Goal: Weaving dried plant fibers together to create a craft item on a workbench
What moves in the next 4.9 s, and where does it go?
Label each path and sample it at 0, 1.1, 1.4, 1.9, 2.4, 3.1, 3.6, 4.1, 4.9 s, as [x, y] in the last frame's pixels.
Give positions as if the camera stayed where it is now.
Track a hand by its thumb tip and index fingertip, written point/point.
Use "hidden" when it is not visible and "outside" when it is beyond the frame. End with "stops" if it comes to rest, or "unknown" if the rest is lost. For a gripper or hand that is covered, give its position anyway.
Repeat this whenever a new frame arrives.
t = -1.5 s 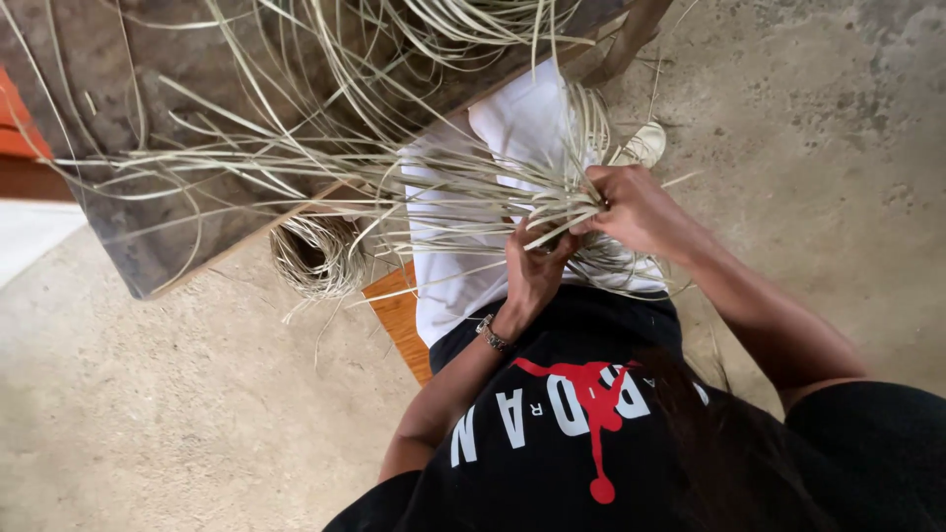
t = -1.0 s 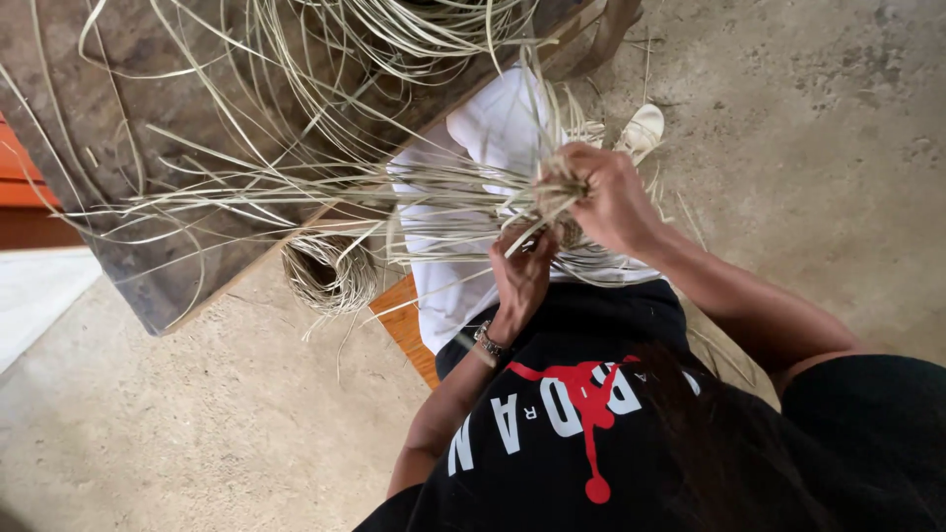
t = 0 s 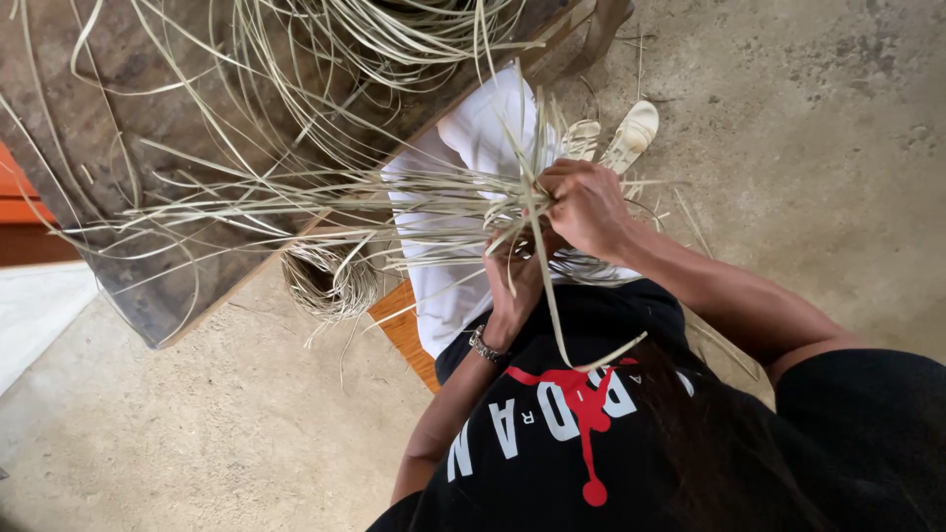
partly woven straw piece with long loose strands: [535, 207] [535, 209] [540, 209] [543, 230] [535, 220] [544, 226] [539, 229] [538, 217] [543, 213]
left hand: [565, 223]/[560, 231] [525, 232]/[516, 229] [535, 214]/[513, 199] [285, 99]/[280, 115] [290, 128]/[227, 129] [505, 241]/[514, 243] [513, 253]/[521, 256] [529, 247]/[523, 236] [546, 219]/[544, 224]
right hand: [543, 206]/[564, 214] [512, 282]/[528, 255] [530, 255]/[544, 247] [575, 279]/[569, 274] [580, 314]/[603, 290] [538, 258]/[546, 277] [546, 267]/[551, 282] [549, 260]/[553, 265] [542, 203]/[537, 207]

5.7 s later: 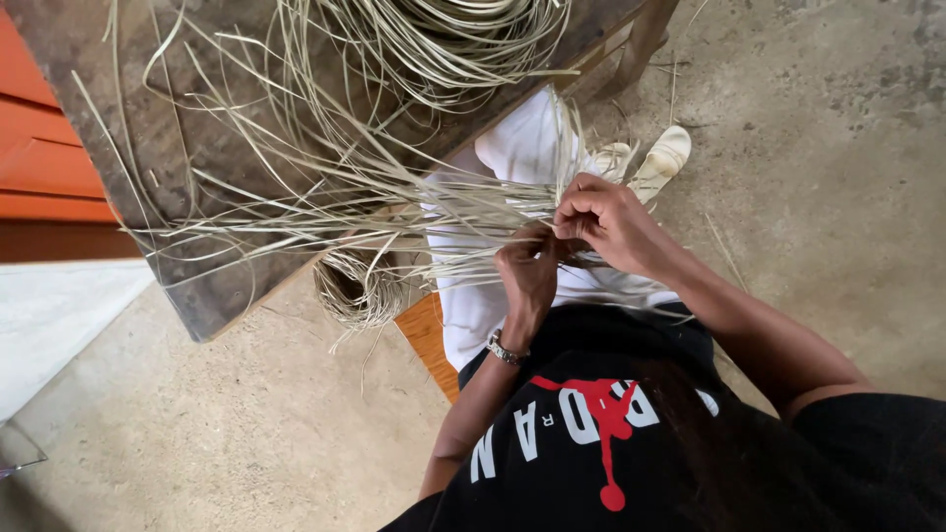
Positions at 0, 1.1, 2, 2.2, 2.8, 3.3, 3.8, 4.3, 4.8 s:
partly woven straw piece with long loose strands: [568, 229] [565, 223] [572, 237] [571, 238] [570, 238] [569, 239] [566, 242] [556, 248] [558, 250]
left hand: [558, 231]/[559, 247] [565, 217]/[555, 216] [302, 110]/[246, 107] [428, 273]/[405, 270] [536, 246]/[527, 257] [547, 253]/[547, 254] [546, 256]/[548, 258] [544, 259]/[545, 255] [549, 255]/[554, 259]
right hand: [546, 234]/[564, 229] [543, 290]/[570, 272] [588, 259]/[592, 278] [576, 259]/[590, 275] [582, 262]/[593, 279] [577, 247]/[594, 270] [590, 235]/[585, 223] [584, 255]/[553, 237] [568, 234]/[549, 253]

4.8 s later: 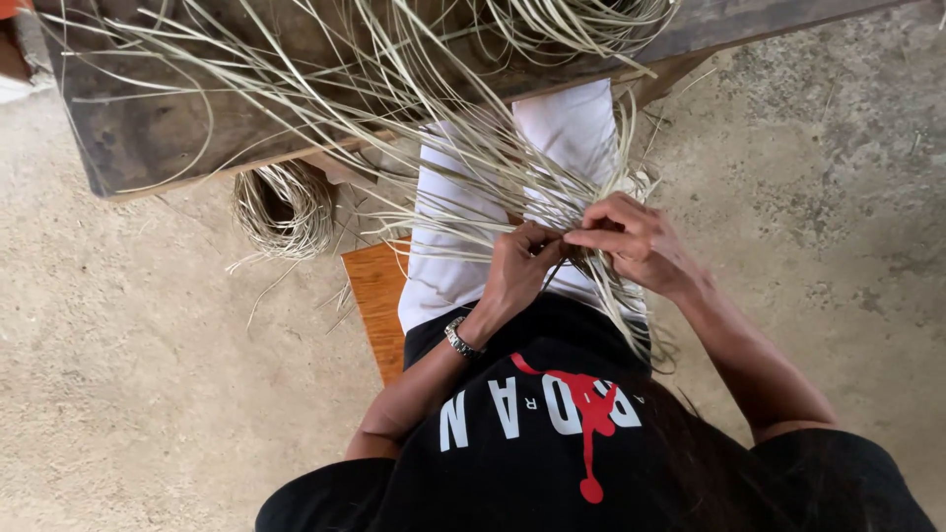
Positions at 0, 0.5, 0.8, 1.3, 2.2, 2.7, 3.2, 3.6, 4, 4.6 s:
partly woven straw piece with long loose strands: [581, 239] [583, 242] [584, 233] [592, 244] [582, 241] [581, 240] [579, 240] [577, 242] [580, 241] [562, 233]
left hand: [573, 241]/[571, 247] [568, 245]/[566, 247] [568, 247]/[567, 246] [571, 250]/[568, 250] [547, 252]/[563, 250] [545, 254]/[553, 261] [555, 251]/[555, 252] [557, 255]/[554, 253] [560, 252]/[558, 251] [556, 244]/[555, 244]
right hand: [596, 228]/[573, 239] [660, 235]/[658, 216] [628, 240]/[623, 214] [603, 207]/[602, 157] [579, 273]/[568, 270] [574, 265]/[566, 270] [578, 260]/[566, 268] [569, 267]/[563, 271] [577, 263]/[565, 264] [559, 252]/[574, 239]

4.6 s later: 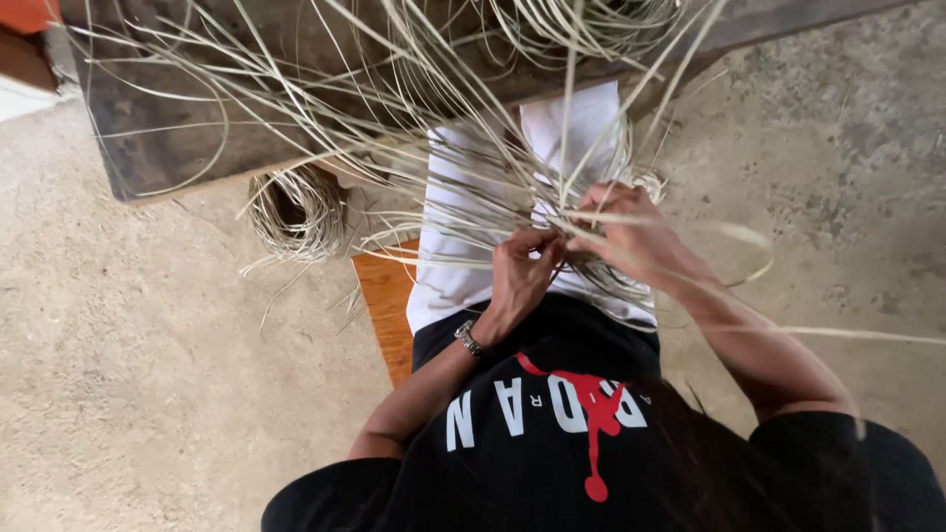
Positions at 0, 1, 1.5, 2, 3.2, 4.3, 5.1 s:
partly woven straw piece with long loose strands: [573, 231] [582, 247] [578, 235] [595, 247] [590, 252] [584, 246] [587, 239]
left hand: [566, 241]/[566, 241] [589, 248]/[583, 256] [569, 248]/[571, 246] [594, 247]/[591, 253] [588, 254]/[587, 265] [583, 263]/[573, 261] [590, 255]/[573, 260]
right hand: [569, 249]/[585, 237] [596, 253]/[585, 262] [572, 242]/[584, 227] [592, 267]/[590, 264] [606, 253]/[593, 260] [588, 219]/[593, 222] [589, 255]/[596, 255]

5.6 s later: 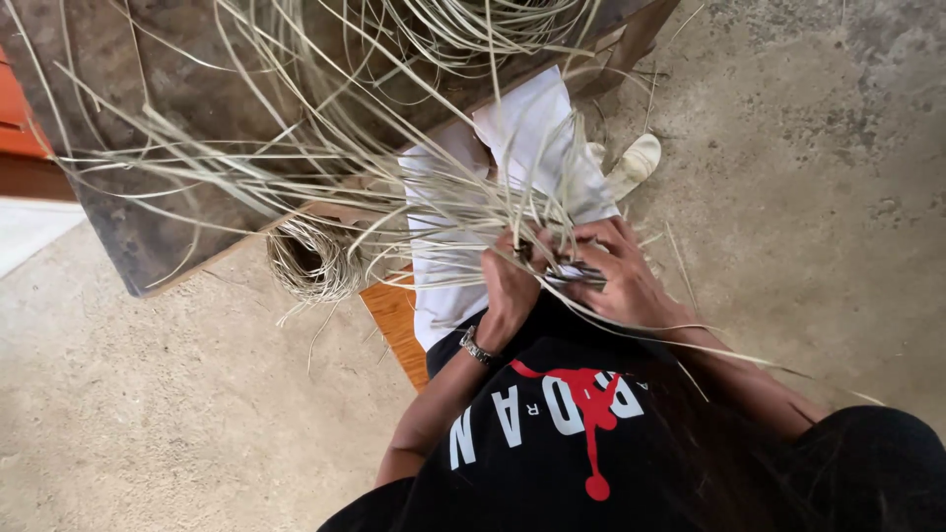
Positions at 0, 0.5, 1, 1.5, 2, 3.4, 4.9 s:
partly woven straw piece with long loose strands: [550, 236] [531, 216] [521, 222] [520, 217] [521, 219] [527, 215] [529, 215]
left hand: [556, 230]/[549, 238] [525, 211]/[507, 210] [435, 164]/[429, 168] [237, 99]/[227, 107] [490, 237]/[483, 228] [501, 233]/[505, 237] [542, 210]/[540, 219]
right hand: [558, 283]/[561, 254] [526, 245]/[537, 240] [579, 242]/[579, 256] [681, 276]/[720, 279] [512, 258]/[537, 250] [513, 239]/[534, 239] [536, 208]/[536, 207]

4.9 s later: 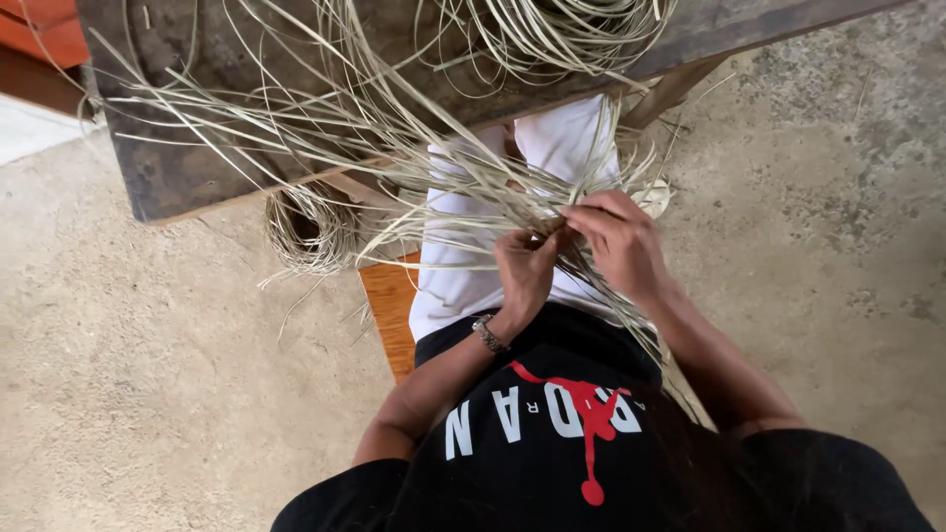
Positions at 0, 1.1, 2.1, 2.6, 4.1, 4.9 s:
partly woven straw piece with long loose strands: [559, 226] [550, 222] [564, 236] [575, 245] [572, 239] [563, 243]
left hand: [573, 224]/[568, 233] [561, 214]/[554, 229] [552, 194]/[546, 195] outside [548, 240]/[544, 247] [535, 247]/[538, 245]
right hand: [569, 221]/[568, 220] [531, 242]/[548, 246] [561, 263]/[575, 287] [580, 268]/[588, 288] [578, 260]/[581, 280] [604, 250]/[614, 247]

